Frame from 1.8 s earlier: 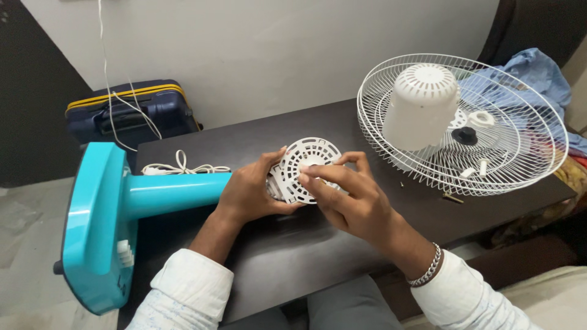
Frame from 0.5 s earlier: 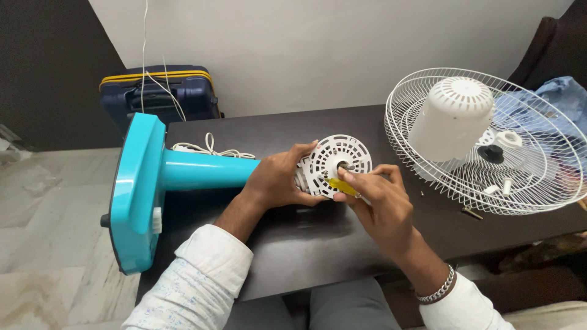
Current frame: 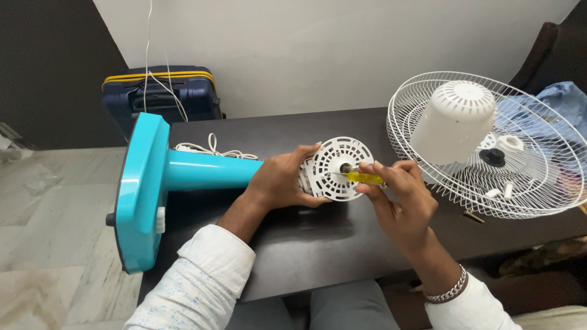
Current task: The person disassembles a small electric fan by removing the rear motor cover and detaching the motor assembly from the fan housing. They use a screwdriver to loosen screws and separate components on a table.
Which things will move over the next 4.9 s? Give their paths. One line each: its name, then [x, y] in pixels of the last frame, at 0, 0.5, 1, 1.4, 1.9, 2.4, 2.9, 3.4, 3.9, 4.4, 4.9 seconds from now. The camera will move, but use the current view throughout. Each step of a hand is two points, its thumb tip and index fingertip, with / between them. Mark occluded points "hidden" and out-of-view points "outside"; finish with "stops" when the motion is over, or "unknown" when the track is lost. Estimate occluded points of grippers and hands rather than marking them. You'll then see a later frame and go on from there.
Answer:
yellow-handled screwdriver: [360, 178] [357, 190] [352, 191] [341, 182] [340, 178] [346, 179] [345, 180] [347, 178] [342, 183] [343, 185] [348, 180]
right hand: [357, 185]/[375, 162] [361, 195]/[360, 172] [356, 198]/[361, 178] [348, 199]/[348, 187] [345, 197]/[346, 183] [350, 194]/[356, 180] [352, 195]/[358, 185] [349, 190]/[357, 177] [344, 201]/[350, 192] [345, 208]/[356, 197] [358, 190]/[354, 177]

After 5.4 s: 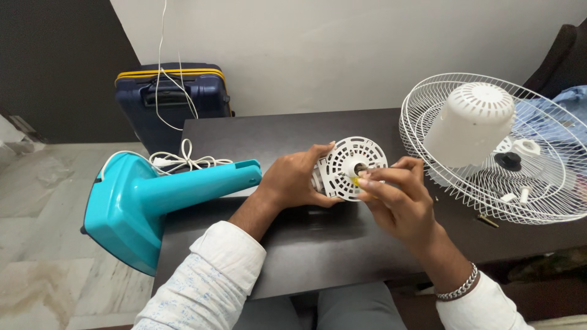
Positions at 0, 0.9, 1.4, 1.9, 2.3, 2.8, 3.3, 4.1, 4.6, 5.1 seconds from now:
white fan motor assembly: [354, 170] [354, 169] [354, 170] [353, 168] [352, 167] [349, 164] [347, 163] [351, 163] [368, 159] [372, 204]
turquoise fan base with power cord: [147, 202] [147, 202] [147, 202] [147, 202] [147, 202] [147, 202] [147, 202] [150, 202] [181, 138] [230, 137]
yellow-handled screwdriver: [356, 181] [360, 181] [367, 178] [372, 178] [377, 178] [404, 167] [378, 146] [383, 149] [408, 154] [410, 189]
left hand: [339, 201]/[330, 144] [340, 201]/[332, 145] [339, 201]/[332, 145] [341, 198]/[330, 143] [340, 200]/[329, 143] [337, 196]/[326, 136] [336, 196]/[331, 141] [141, 224]/[85, 185] [168, 141]/[140, 92] [260, 166]/[249, 131]
right hand: [356, 197]/[364, 184] [368, 193]/[371, 188] [370, 183]/[375, 169] [346, 200]/[346, 196] [369, 183]/[394, 170] [368, 201]/[389, 148] [341, 187]/[359, 143] [346, 177]/[366, 151] [352, 185]/[384, 145] [373, 213]/[397, 178]

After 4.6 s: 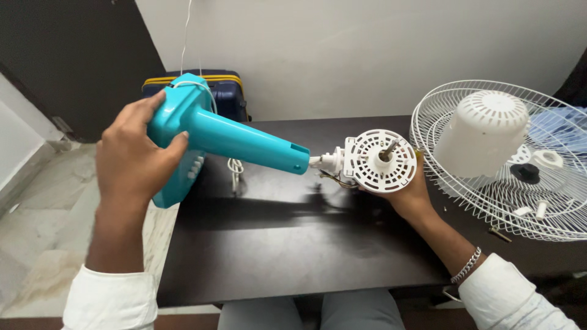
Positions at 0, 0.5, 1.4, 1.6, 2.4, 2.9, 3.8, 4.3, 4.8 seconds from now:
white fan motor assembly: [379, 161] [381, 206] [374, 195] [374, 192] [382, 195] stops
turquoise fan base with power cord: [197, 133] [241, 133] [218, 125] stops
yellow-handled screwdriver: [419, 157] [421, 192] [504, 211] [492, 223] [443, 215] [451, 174] [424, 173] stops
left hand: [185, 135]/[161, 89] [270, 162]/[259, 127] [351, 216]/[346, 168] [351, 218]/[347, 166] [360, 223]/[354, 167] [361, 223]/[359, 166] [380, 228]/[377, 162] [385, 228]/[375, 160] [385, 228]/[373, 163]
right hand: [362, 186]/[395, 148] [382, 215]/[407, 181] [472, 210]/[486, 210] [468, 223]/[472, 215] [437, 221]/[442, 207] [431, 164]/[425, 159] [410, 162]/[405, 164] [418, 166]/[405, 164] [412, 169]/[406, 168]

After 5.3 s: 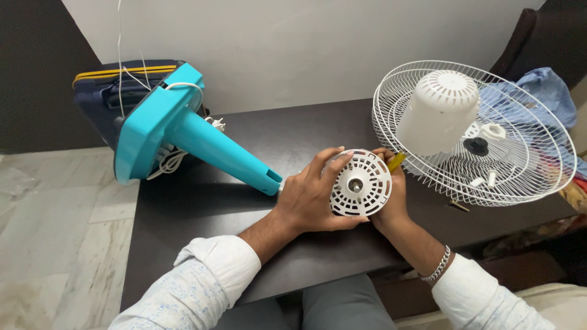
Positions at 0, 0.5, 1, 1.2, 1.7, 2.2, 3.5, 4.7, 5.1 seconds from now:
yellow-handled screwdriver: [395, 162] [445, 179] [391, 197] [380, 196] [381, 198] [384, 191] [392, 207] [387, 196] [386, 192]
right hand: [379, 154]/[373, 154] [410, 163]/[412, 151] [381, 195]/[377, 178] [378, 196]/[373, 180] [386, 199]/[378, 183] [388, 196]/[375, 169] [375, 191]/[381, 187] [385, 196]/[385, 185] [385, 197]/[383, 183]

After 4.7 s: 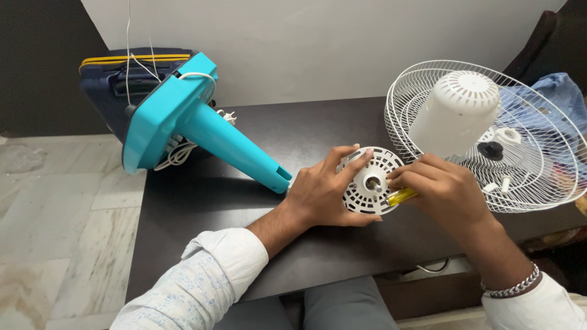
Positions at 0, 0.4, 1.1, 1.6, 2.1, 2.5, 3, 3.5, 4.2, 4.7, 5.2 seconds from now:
yellow-handled screwdriver: [401, 196] [400, 191] [508, 202] [484, 249] [466, 203] [463, 197] [421, 190] [414, 186] [405, 181] stops
right hand: [398, 196]/[399, 185] [399, 197]/[397, 182] [477, 168]/[474, 167] [532, 281]/[464, 248] [487, 199]/[459, 210] [489, 185]/[453, 200] [432, 195]/[417, 182] [391, 205]/[392, 194] [411, 196]/[403, 188] [415, 185]/[414, 177] [409, 195]/[401, 186]

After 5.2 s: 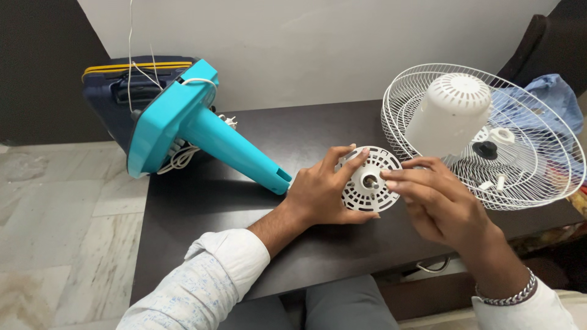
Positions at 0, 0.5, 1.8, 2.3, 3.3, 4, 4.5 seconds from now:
white fan motor assembly: [369, 180] [369, 179] [364, 174] [364, 174] [364, 174] [362, 180] [356, 179]
yellow-handled screwdriver: [402, 178] [404, 181] [397, 179] [396, 196] [447, 199] [390, 207] [390, 207]
left hand: [376, 217]/[365, 151] [375, 217]/[365, 151] [372, 212]/[360, 146] [373, 210]/[360, 147] [368, 209]/[360, 150] [355, 213]/[377, 165] [307, 200]/[302, 151]
right hand: [404, 194]/[396, 184] [408, 185]/[404, 176] [393, 190]/[411, 176] [392, 203]/[385, 183] [416, 196]/[452, 194] [453, 188]/[470, 163] [424, 135]/[469, 87]

